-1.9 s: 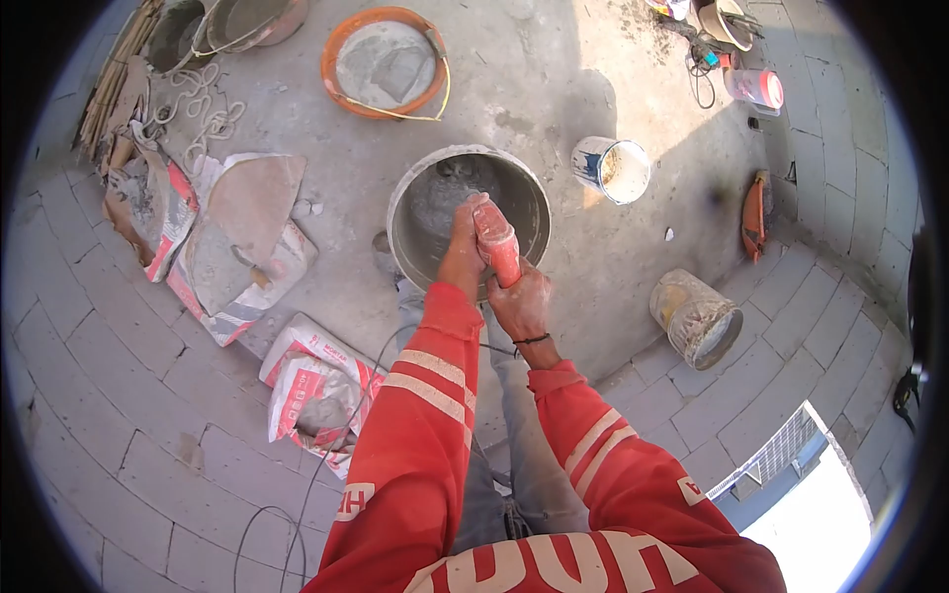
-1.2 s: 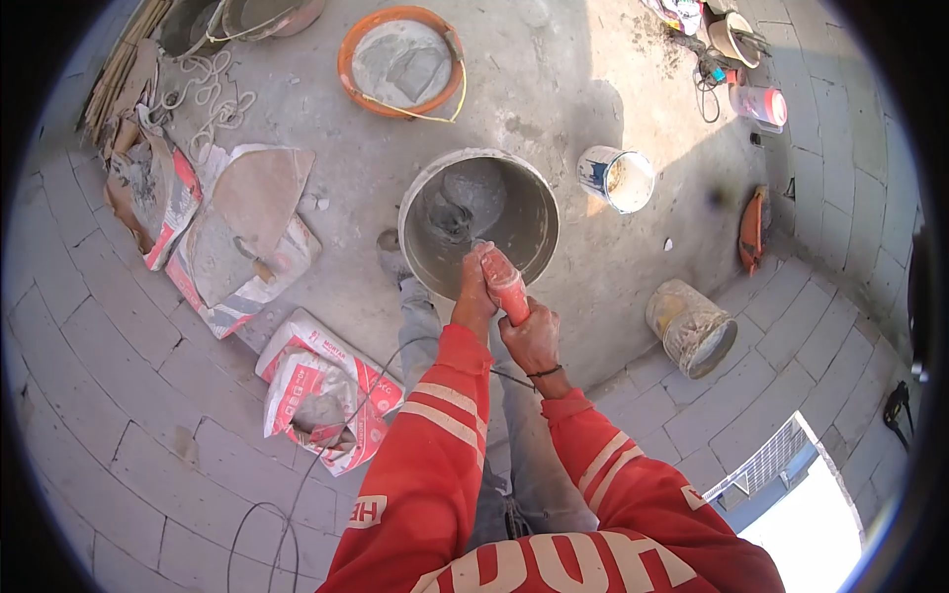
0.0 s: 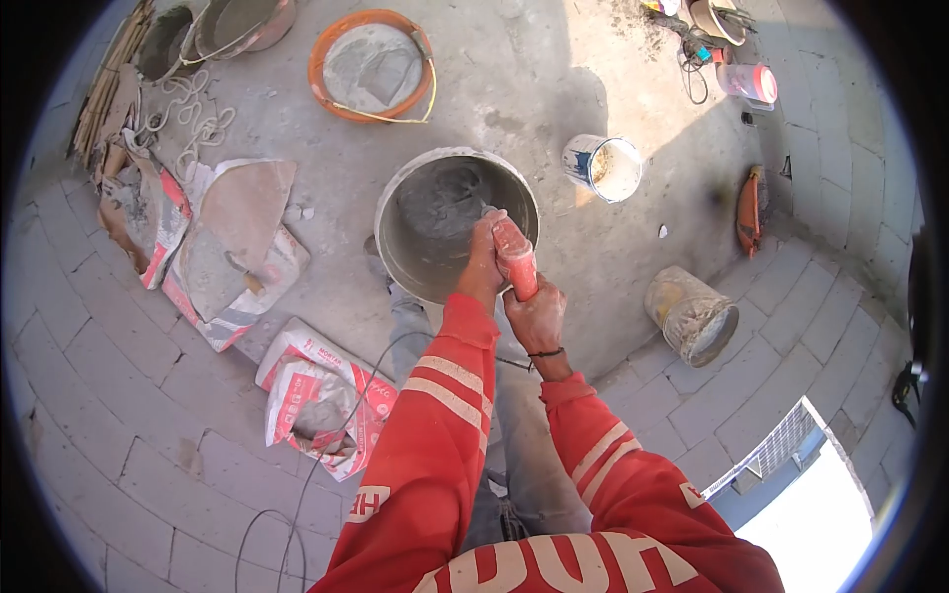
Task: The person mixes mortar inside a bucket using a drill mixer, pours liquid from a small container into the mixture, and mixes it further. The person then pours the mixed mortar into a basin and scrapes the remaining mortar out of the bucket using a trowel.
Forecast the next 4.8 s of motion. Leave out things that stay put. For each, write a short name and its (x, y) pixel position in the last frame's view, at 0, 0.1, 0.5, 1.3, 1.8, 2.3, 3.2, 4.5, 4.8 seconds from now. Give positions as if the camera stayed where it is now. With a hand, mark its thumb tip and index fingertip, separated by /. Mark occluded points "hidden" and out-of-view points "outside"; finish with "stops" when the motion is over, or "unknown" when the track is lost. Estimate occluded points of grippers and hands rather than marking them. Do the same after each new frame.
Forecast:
red drill mixer with paddle: (513, 249) (519, 257) (505, 249) (492, 278) (473, 266) (511, 243) (485, 275) (492, 285) (503, 253)
left hand: (497, 209)/(502, 227) (503, 217)/(508, 235) (494, 210)/(497, 226) (474, 241)/(482, 257) (452, 225)/(462, 241) (493, 204)/(500, 222) (463, 236)/(468, 250) (481, 247)/(486, 263) (491, 211)/(497, 228)
right hand: (513, 290)/(520, 284) (517, 296)/(526, 289) (503, 290)/(513, 287) (497, 317)/(506, 312) (479, 303)/(489, 298) (511, 283)/(519, 279) (487, 312)/(496, 310) (497, 324)/(508, 322) (504, 294)/(516, 292)

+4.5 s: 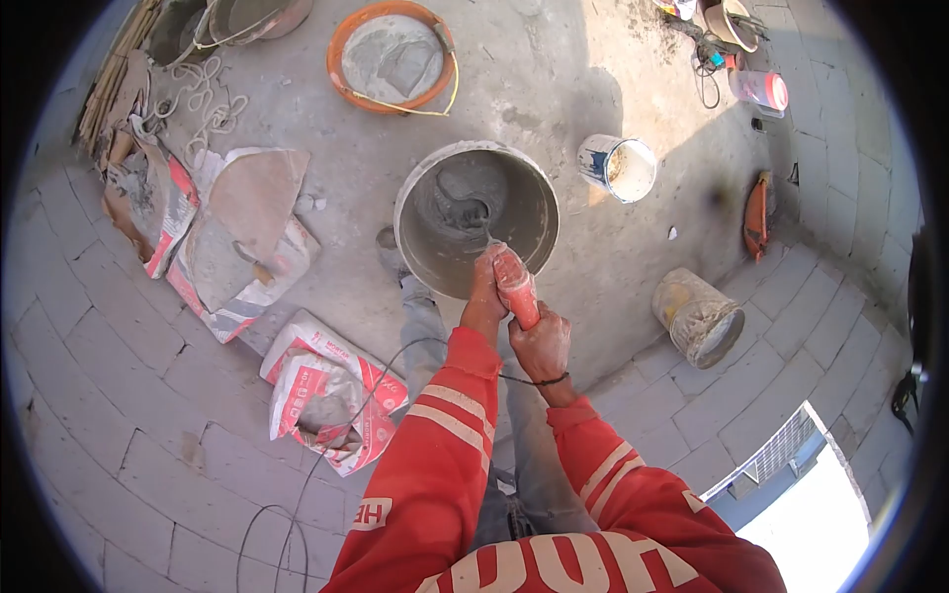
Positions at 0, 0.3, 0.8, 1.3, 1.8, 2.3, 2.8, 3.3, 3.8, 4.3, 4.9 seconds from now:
red drill mixer with paddle: (513, 280) (527, 249) (487, 265) (532, 238) (528, 261) (509, 246) (499, 259) (483, 260) (523, 271) (477, 260) (530, 248)
left hand: (502, 243)/(507, 258) (514, 206)/(521, 224) (470, 224)/(478, 237) (517, 198)/(522, 212) (519, 222)/(522, 236) (497, 207)/(501, 222) (487, 219)/(493, 237) (466, 222)/(472, 235) (511, 231)/(518, 245) (458, 220)/(469, 235) (515, 206)/(520, 222)
right hand: (519, 320)/(529, 318) (527, 290)/(538, 288) (496, 304)/(504, 302) (532, 278)/(540, 273) (528, 302)/(534, 295) (509, 287)/(518, 285) (503, 299)/(512, 296) (490, 298)/(500, 295) (524, 311)/(535, 307) (487, 297)/(495, 291) (529, 285)/(539, 284)

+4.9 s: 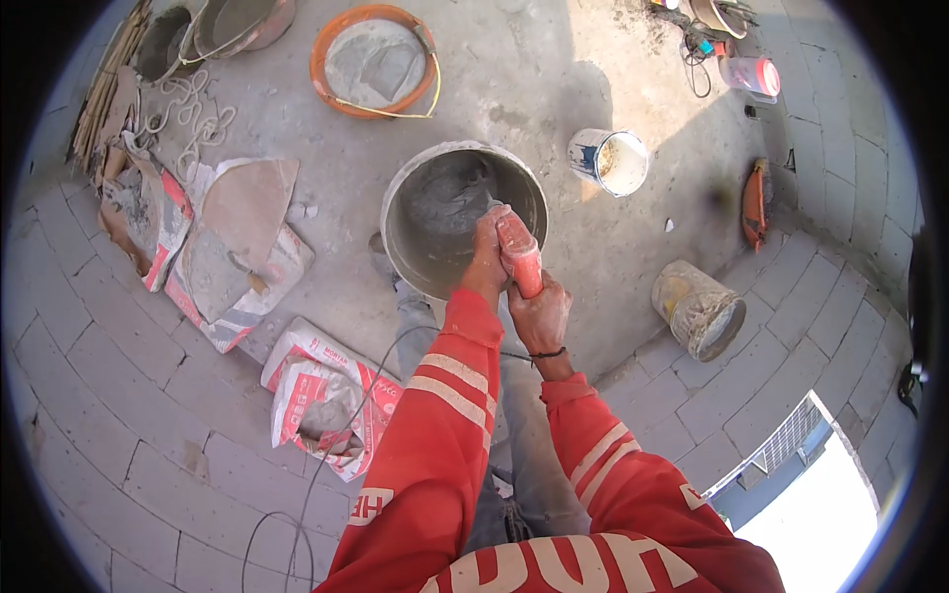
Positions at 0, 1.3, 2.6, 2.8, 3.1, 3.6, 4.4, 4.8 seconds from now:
red drill mixer with paddle: (517, 246) (487, 241) (481, 298) (455, 360) (392, 534) (247, 418) (238, 301) (242, 297)
left hand: (501, 204)/(507, 221) (467, 199)/(475, 214) (481, 247)/(489, 264) (466, 322)/(474, 335) (415, 569)/(381, 491) (250, 409)/(218, 414) (238, 290)/(226, 298) (245, 286)/(227, 292)
right hand: (516, 284)/(527, 282) (486, 279)/(500, 281) (469, 364)/(493, 346) (464, 442)/(475, 404) (532, 422)/(539, 396) (528, 383)/(552, 363) (406, 435)/(444, 412) (406, 437)/(442, 415)

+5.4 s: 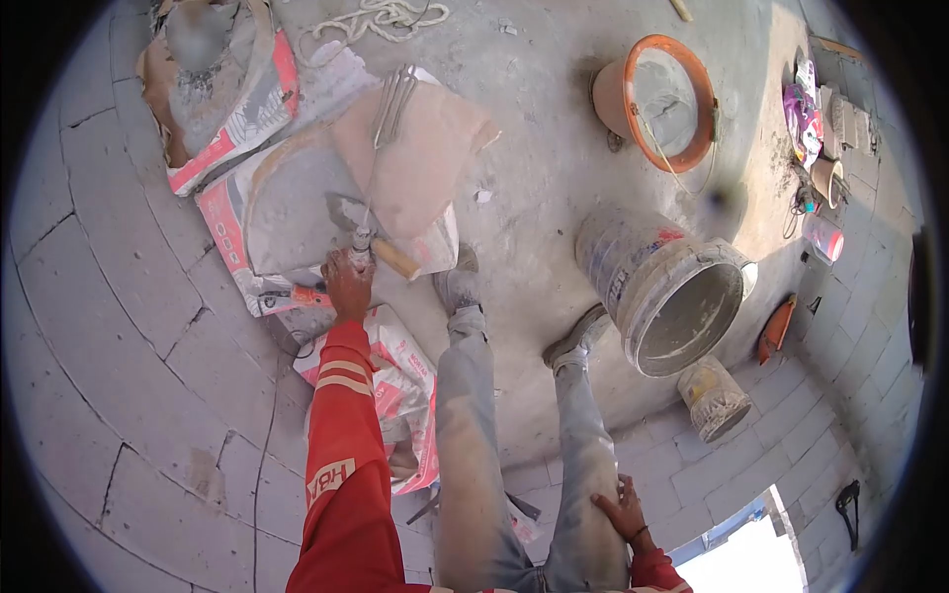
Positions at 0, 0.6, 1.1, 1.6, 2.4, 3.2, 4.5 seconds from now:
large white mortar-stained bucket: (661, 289) (661, 289) (654, 297) (618, 268) (748, 317) (850, 230) (872, 162)
left hand: (371, 264)/(341, 249) (359, 259)/(329, 241) (712, 393)/(707, 362) (688, 333)/(679, 300) (770, 366)/(760, 347) (807, 226)/(771, 212) (787, 203)/(745, 200)
right hand: (594, 499)/(616, 478) (690, 435)/(688, 433) (721, 326)/(693, 328) (663, 326)/(659, 319) (770, 363)/(762, 381) (862, 355)/(866, 378) unknown

